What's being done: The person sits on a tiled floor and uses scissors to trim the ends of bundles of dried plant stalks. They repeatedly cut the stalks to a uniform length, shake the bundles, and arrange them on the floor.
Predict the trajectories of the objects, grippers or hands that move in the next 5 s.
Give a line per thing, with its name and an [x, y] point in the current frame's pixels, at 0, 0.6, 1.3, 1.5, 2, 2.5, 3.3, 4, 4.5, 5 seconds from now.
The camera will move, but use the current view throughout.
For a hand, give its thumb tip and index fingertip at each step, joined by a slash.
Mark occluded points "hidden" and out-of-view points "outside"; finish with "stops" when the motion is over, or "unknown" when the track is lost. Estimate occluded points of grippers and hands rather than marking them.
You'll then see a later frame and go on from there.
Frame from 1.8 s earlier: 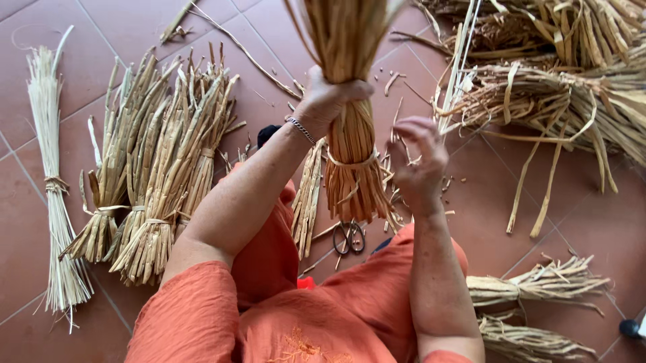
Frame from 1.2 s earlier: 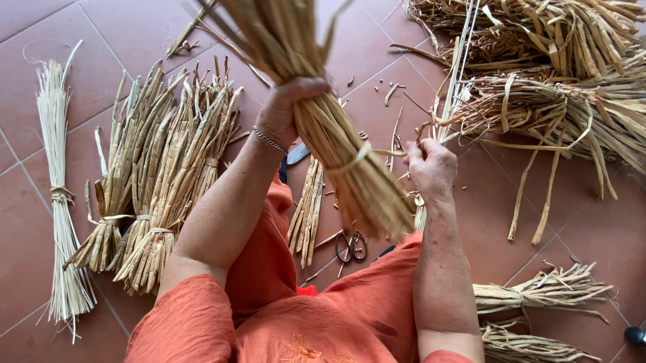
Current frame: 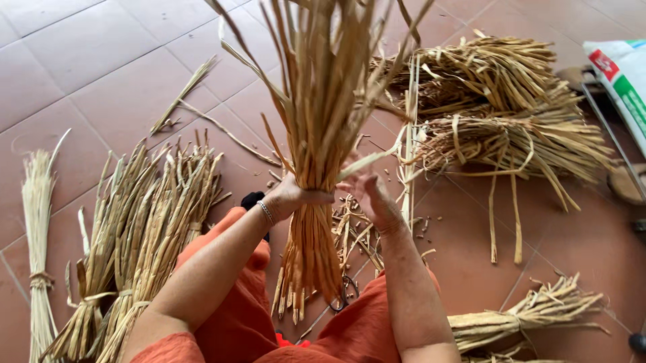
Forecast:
bundle of dried brown stalks: [316, 156] [385, 189] [401, 207] [401, 204] [396, 212] [409, 216] [408, 211] [398, 197] [404, 202] [445, 174]
left hand: [328, 201]/[332, 173] [348, 238]/[352, 196] [358, 254]/[356, 209] [360, 252]/[355, 207] [349, 252]/[357, 210] [367, 270]/[370, 223] [367, 220]/[371, 206] [361, 205]/[364, 202] [359, 203]/[367, 196] [318, 204]/[322, 172]
right hand: [371, 178]/[349, 156] [436, 201]/[451, 159] [417, 186]/[437, 168] [426, 187]/[431, 176] [417, 192]/[426, 178] [434, 188]/[438, 175] [411, 193]/[417, 186] [390, 185]/[397, 165] [404, 185]/[404, 181] [437, 152]/[446, 142]

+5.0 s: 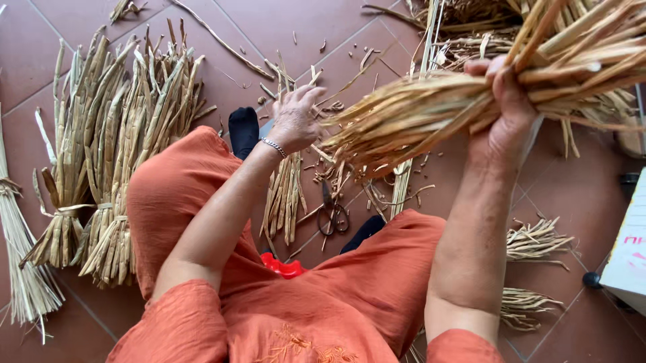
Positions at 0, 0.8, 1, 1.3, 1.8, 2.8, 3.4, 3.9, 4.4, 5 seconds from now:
bundle of dried brown stalks: [479, 99] [466, 39] [466, 29] outside outside [551, 19] [446, 58] [402, 67] [392, 79] [384, 82]
left hand: [316, 125]/[324, 87] [305, 87]/[309, 73] [283, 95]/[282, 66] [321, 79]/[323, 71] [400, 97]/[386, 77] [373, 88]/[367, 57] [417, 123]/[428, 42] [416, 97]/[419, 84] [391, 68]/[396, 54] [379, 64]/[383, 56]
right hand: [478, 68]/[490, 56] outside outside outside outside outside [473, 13]/[483, 2] [451, 65]/outside [400, 111]/[393, 107] [376, 111]/[384, 95]

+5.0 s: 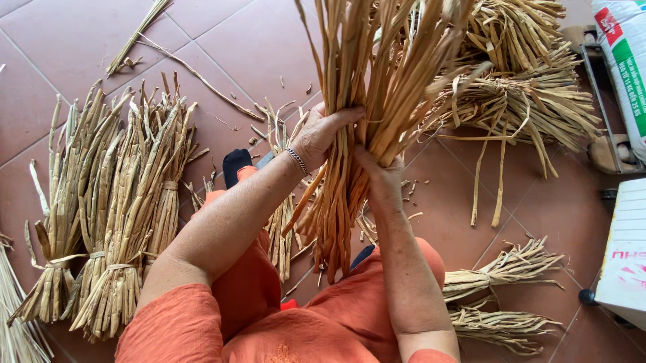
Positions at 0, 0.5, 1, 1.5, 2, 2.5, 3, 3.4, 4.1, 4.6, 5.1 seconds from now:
bundle of dried brown stalks: [365, 126] [367, 130] [389, 145] [391, 147] [419, 166] [438, 171] [409, 143] [383, 148] [383, 140] [391, 138] [396, 132]
left hand: [359, 111]/[363, 103] [360, 112]/[363, 110] [358, 122]/[356, 118] [353, 122]/[350, 119] [301, 84]/[297, 85] [290, 81]/[285, 86] [389, 146]/[386, 114] [372, 185]/[381, 134] [389, 162]/[382, 112] [384, 169]/[384, 111] [380, 184]/[383, 118]
right hand: [359, 152]/[366, 136] [364, 154]/[371, 138] [381, 152]/[391, 142] [383, 150]/[392, 140] [427, 142]/[429, 138] [456, 144]/[457, 138] [403, 148]/[416, 138] [366, 164]/[374, 145] [352, 174]/[365, 148] [357, 163]/[366, 146] [395, 148]/[377, 138]

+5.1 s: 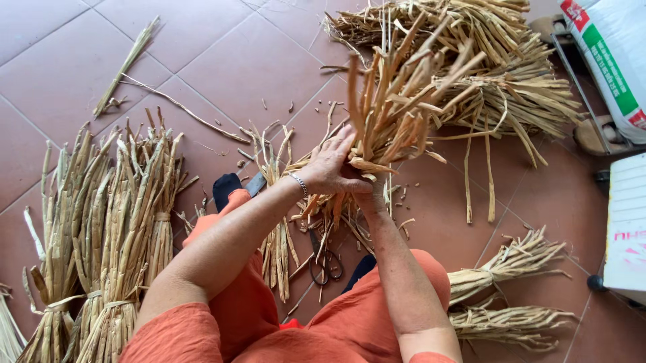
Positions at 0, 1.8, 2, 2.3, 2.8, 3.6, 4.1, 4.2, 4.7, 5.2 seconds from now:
bundle of dried brown stalks: [376, 141] [128, 151] [78, 177] [127, 185] [158, 161] [230, 146] [241, 152] [243, 158] [228, 147] [236, 154]
black metal scissors: [323, 260] [323, 260] [323, 260] [322, 256] [322, 262] [339, 203] [335, 202] [334, 200] [333, 206] [337, 200]
left hand: [366, 194]/[361, 130] [44, 141]/[10, 134] [44, 151]/[24, 143] [123, 153]/[123, 150] [187, 160]/[177, 154] [243, 175]/[245, 168] [251, 185]/[251, 175] [249, 188]/[251, 173] [241, 178]/[244, 170] [247, 184]/[247, 174]
right hand: [377, 157]/[359, 149] [322, 214]/[325, 212] [305, 260]/[308, 257] [312, 256]/[315, 255] [327, 276]/[334, 258] [348, 203]/[335, 186] [336, 199]/[330, 171] [335, 199]/[328, 168] [330, 198]/[331, 172] [334, 196]/[335, 172]

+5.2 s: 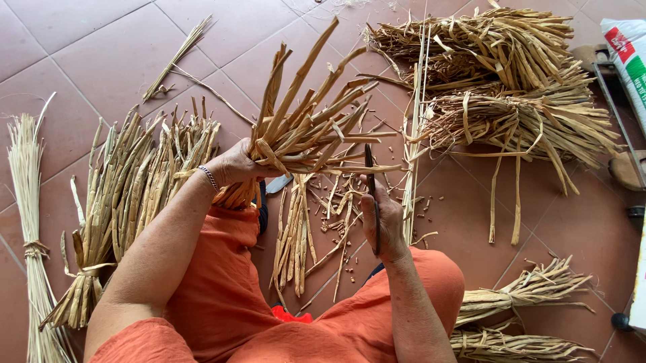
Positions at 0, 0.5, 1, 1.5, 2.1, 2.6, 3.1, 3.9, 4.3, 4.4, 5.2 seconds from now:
bundle of dried brown stalks: [275, 146] [280, 158] [280, 161] [283, 175] [277, 172] [277, 168] [284, 176] [288, 157] [288, 167] [288, 168] [281, 174]
black metal scissors: [372, 197] [390, 193] [398, 193] [385, 197] [375, 207] [386, 206] [386, 212] [372, 203] [373, 205] [373, 205] [384, 204]
left hand: [282, 175]/[282, 166] [284, 182]/[286, 172] [277, 190]/[281, 178] [271, 200]/[289, 173] [274, 191]/[279, 171] [273, 189]/[285, 162] [275, 198]/[282, 180] [296, 174]/[284, 169] [295, 182]/[286, 173] [295, 180]/[285, 172] [290, 178]/[288, 173]
right hand: [366, 195]/[367, 174] [382, 198]/[382, 175] [392, 191]/[391, 168] [376, 191]/[376, 170] [406, 194]/[344, 200] [404, 200]/[361, 193] [384, 217]/[368, 184] [361, 208]/[364, 184] [362, 197]/[362, 188] [363, 197]/[362, 191] [375, 198]/[372, 183]

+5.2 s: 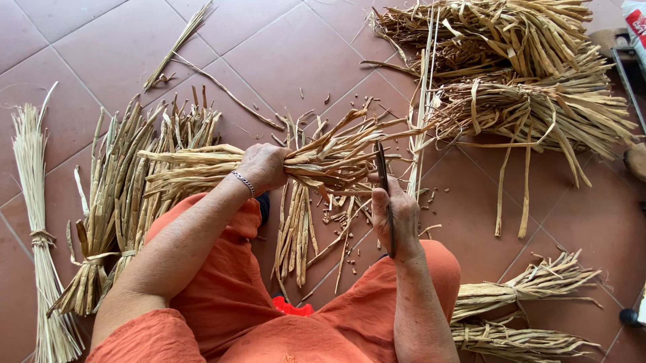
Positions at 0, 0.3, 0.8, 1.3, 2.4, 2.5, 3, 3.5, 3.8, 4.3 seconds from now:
bundle of dried brown stalks: [283, 164] [281, 161] [278, 166] [272, 166] [269, 166] [268, 164] [272, 170] [269, 172] stops
black metal scissors: [386, 196] [376, 204] [372, 199] [382, 193] [372, 199] [373, 195] [368, 201] [351, 202] stops
left hand: [291, 169]/[289, 164] [295, 169]/[288, 161] [294, 167]/[288, 162] [289, 169]/[286, 162] [292, 167]/[285, 166] [293, 166]/[285, 166] [288, 171]/[285, 167] [290, 174]/[286, 171] [290, 177]/[285, 175] [285, 179]/[281, 177]
right hand: [376, 190]/[374, 174] [365, 202]/[365, 182] [362, 194]/[365, 182] [370, 185]/[376, 172] [355, 190]/[368, 176] [357, 187]/[369, 177] [349, 196]/[362, 182] [332, 207]/[349, 182] [335, 200]/[353, 178] [336, 202]/[354, 177]

